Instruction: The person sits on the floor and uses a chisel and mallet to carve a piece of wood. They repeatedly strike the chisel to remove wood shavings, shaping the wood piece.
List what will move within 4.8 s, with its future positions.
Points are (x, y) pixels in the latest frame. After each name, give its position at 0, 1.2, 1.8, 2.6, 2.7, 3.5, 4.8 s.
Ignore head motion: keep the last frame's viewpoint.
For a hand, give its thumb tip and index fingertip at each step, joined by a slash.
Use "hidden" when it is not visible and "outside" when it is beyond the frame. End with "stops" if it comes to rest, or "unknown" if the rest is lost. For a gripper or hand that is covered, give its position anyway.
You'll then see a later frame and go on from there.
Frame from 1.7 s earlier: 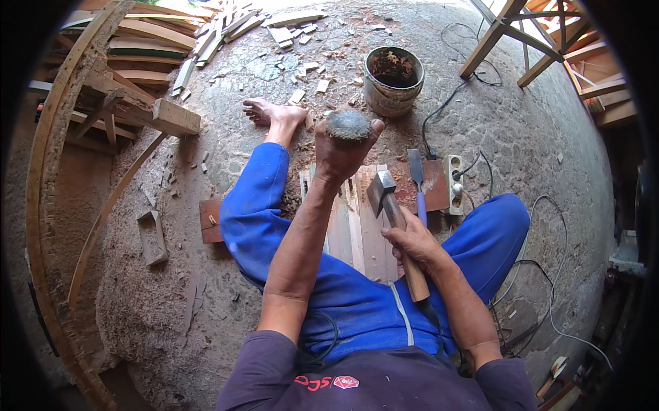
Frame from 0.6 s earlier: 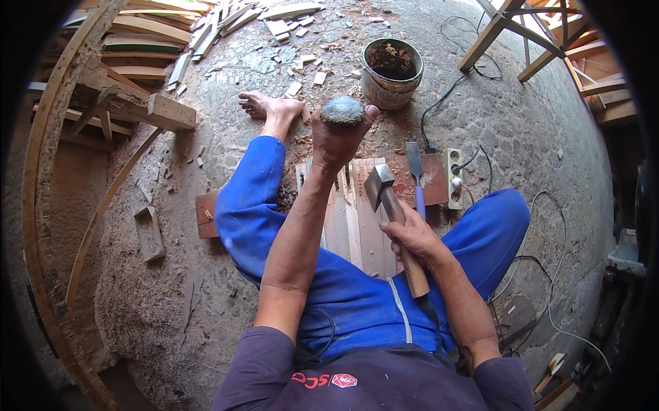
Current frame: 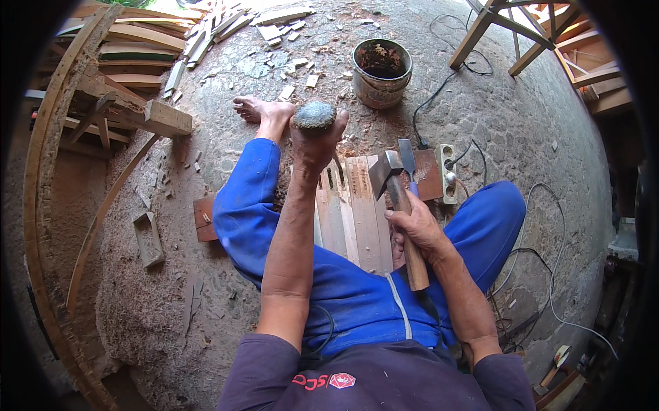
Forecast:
hatchet with wooden handle: (398, 199) (391, 126) (359, 146) (503, 60) (488, 60) (362, 146) (583, 56)
chisel with mushroomed wooden handle: (315, 119) (325, 124) (327, 127) (329, 130) (329, 131) hidden (334, 134)
left hand: (347, 116)/(337, 122) (355, 121)/(349, 113) (348, 119)/(345, 111) (357, 126)/(348, 124) (355, 127)/(345, 124) (361, 134)/(353, 128) (363, 130)/(350, 128)
right hand: (387, 216)/(389, 197) (413, 172)/(404, 108) (386, 178)/(368, 125) (420, 125)/(444, 25) (411, 124)/(437, 28) (403, 164)/(396, 116) (463, 93)/(482, 40)

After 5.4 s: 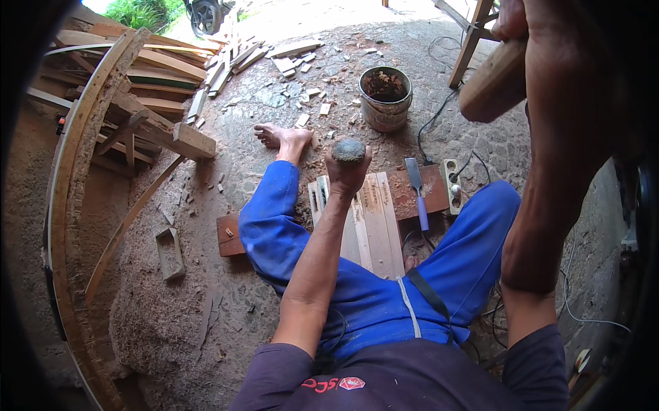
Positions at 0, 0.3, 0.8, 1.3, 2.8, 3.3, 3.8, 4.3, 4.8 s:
hatchet with wooden handle: (499, 77) (389, 194) (373, 121) (362, 124) (409, 182) (408, 183) (406, 184) (386, 84) (403, 53)
chisel with mushroomed wooden handle: (348, 152) (356, 200) (347, 145) hidden (339, 107) (332, 126) (327, 126) (331, 130) (339, 131)
left hand: (370, 147)/(360, 148) (381, 183)/(374, 166) (371, 148)/(361, 139) (363, 126)/(352, 120) (366, 109)/(340, 97) (355, 122)/(348, 124) (351, 122)/(345, 125) (355, 127)/(351, 127) (362, 130)/(357, 128)
right hand: (439, 55)/outside (411, 217)/(397, 176) (408, 159)/(402, 119) (396, 154)/(379, 123) (398, 202)/(404, 173) (397, 203)/(402, 175) (394, 203)/(401, 177) (387, 135)/(388, 73) (399, 96)/(394, 45)

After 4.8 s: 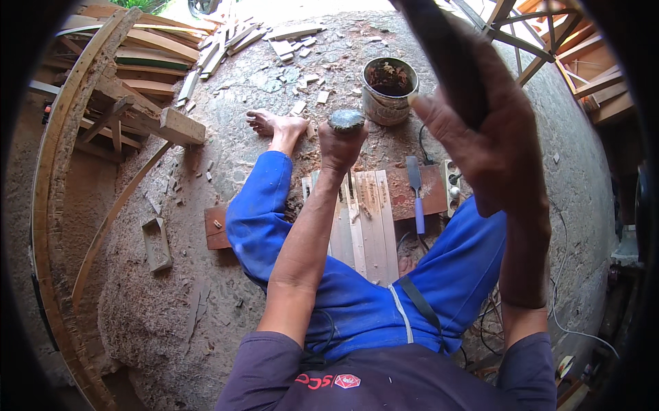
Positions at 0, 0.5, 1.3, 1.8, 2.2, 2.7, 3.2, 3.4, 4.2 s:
hatchet with wooden handle: (445, 51) (392, 141) (548, 49) (403, 159) (381, 111) (420, 190) (403, 194) (403, 207) (403, 210)
chisel with mushroomed wooden handle: (346, 122) (352, 133) (350, 129) (343, 129) (349, 152) (348, 144) (335, 114) (346, 130) (324, 123)
left hand: (371, 123)/(366, 120) (376, 126)/(371, 119) (367, 130)/(360, 130) (371, 132)/(366, 133) (361, 110)/(359, 110) (357, 112)/(355, 117) (362, 105)/(351, 111) (377, 122)/(362, 128) (350, 115)/(343, 123)
right hand: (433, 101)/(435, 39) (414, 170)/(405, 120) (483, 91)/(499, 29) (414, 190)/(410, 142) (410, 136)/(397, 113) (412, 214)/(418, 179) (392, 212)/(397, 195) (393, 223)/(397, 206) (393, 224)/(397, 209)

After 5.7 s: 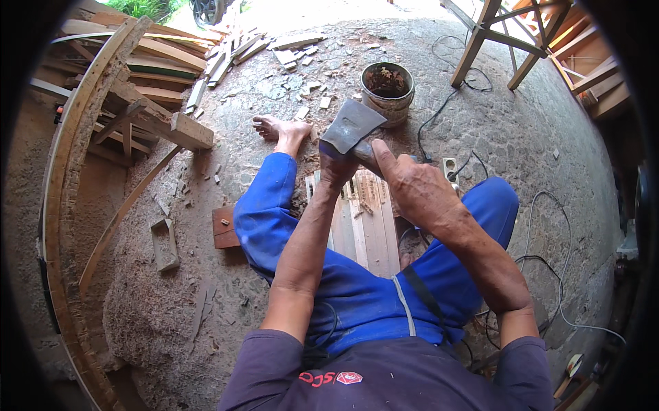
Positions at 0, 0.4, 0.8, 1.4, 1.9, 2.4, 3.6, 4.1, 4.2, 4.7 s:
hatchet with wooden handle: (364, 150) (524, 43) (382, 159) (384, 169) (389, 184) (366, 117) (391, 219) (419, 166) (420, 171) (417, 174)
chisel with mushroomed wooden handle: hidden (346, 146) (347, 153) (350, 167) (357, 194) (346, 127) (277, 103) (322, 145) (323, 147) (318, 145)
left hand: (365, 141)/(361, 133) (366, 145)/(359, 138) (370, 141)/(364, 133) (373, 151)/(368, 146) (378, 178)/(371, 170) (362, 118)/(359, 111) (283, 96)/(276, 84) (348, 146)/(334, 132) (349, 145)/(335, 134) (340, 140)/(332, 138)
right hand: (397, 176)/(387, 133) (422, 102)/(465, 30) (398, 186)/(391, 134) (397, 193)/(395, 150) (407, 212)/(399, 172) (399, 135)/(388, 117) (409, 214)/(408, 208) (403, 179)/(406, 170) (404, 185)/(408, 175) (401, 185)/(405, 175)

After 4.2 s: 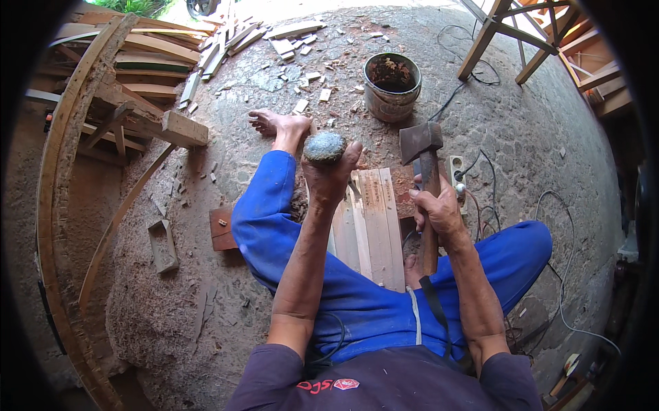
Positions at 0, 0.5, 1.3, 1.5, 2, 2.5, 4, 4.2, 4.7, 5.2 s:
hatchet with wooden handle: (429, 175) (426, 177) (372, 175) (403, 178) (390, 180) (437, 196) (488, 192) (466, 187) (437, 187) (431, 188)
chisel with mushroomed wooden handle: (325, 151) (319, 147) (348, 163) (356, 167) (354, 178) (350, 178) (407, 222) stops
wide chisel with purple handle: (421, 176) (421, 176) (421, 176) (421, 176) (421, 176) (421, 176) (409, 132) (367, 122) (364, 136) (363, 137)
left hand: (353, 146)/(338, 133) (343, 139)/(335, 138) (375, 163)/(367, 156) (378, 168)/(371, 165) (380, 175)/(373, 166) (376, 160)/(362, 167) (428, 139)/(418, 136) (395, 125)/(385, 133) (386, 132)/(375, 150) (383, 133)/(372, 149)
right hand: (412, 190)/(416, 178) (409, 189)/(413, 178) (409, 201)/(400, 160) (411, 213)/(417, 156) (409, 209)/(407, 177) (423, 218)/(427, 192) (465, 209)/(475, 194) (446, 206)/(454, 190) (421, 204)/(426, 181) (414, 206)/(419, 187)

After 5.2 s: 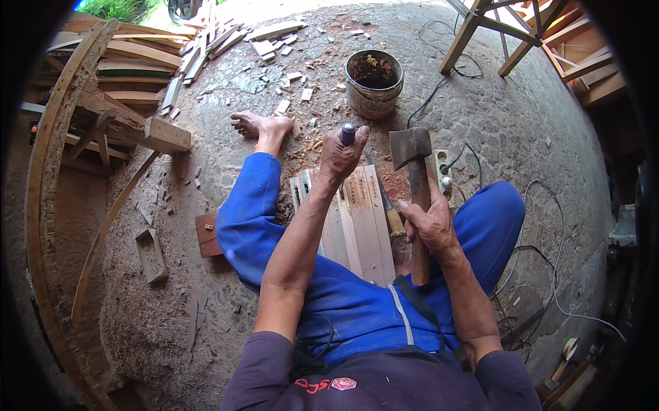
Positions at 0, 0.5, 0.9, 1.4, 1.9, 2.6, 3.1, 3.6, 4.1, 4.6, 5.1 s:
hatchet with wooden handle: (418, 183) (409, 183) (366, 163) (359, 168) (399, 156) (385, 142) (526, 79) (400, 171) (427, 164) (417, 171) (394, 170)
wide chisel with purple handle: (347, 135) (353, 136) (352, 134) (351, 131) (350, 128) (347, 146) (342, 165) (306, 121) (316, 140) (320, 149) (319, 149)
left hand: (367, 130)/(357, 146) (370, 134)/(361, 146) (359, 144)/(358, 137) (356, 162)/(354, 158) (363, 125)/(355, 142) (357, 146)/(354, 153) (355, 158)/(347, 170) (331, 113)/(330, 128) (345, 124)/(337, 143) (337, 135)/(332, 157) (340, 136)/(332, 155)
right hand: (402, 202)/(406, 182) (394, 206)/(400, 174) (386, 185)/(378, 148) (390, 191)/(376, 160) (391, 184)/(397, 147) (393, 183)/(390, 138) (422, 118)/(469, 51) (398, 193)/(396, 157) (413, 185)/(415, 157) (408, 193)/(408, 159) (394, 194)/(391, 155)

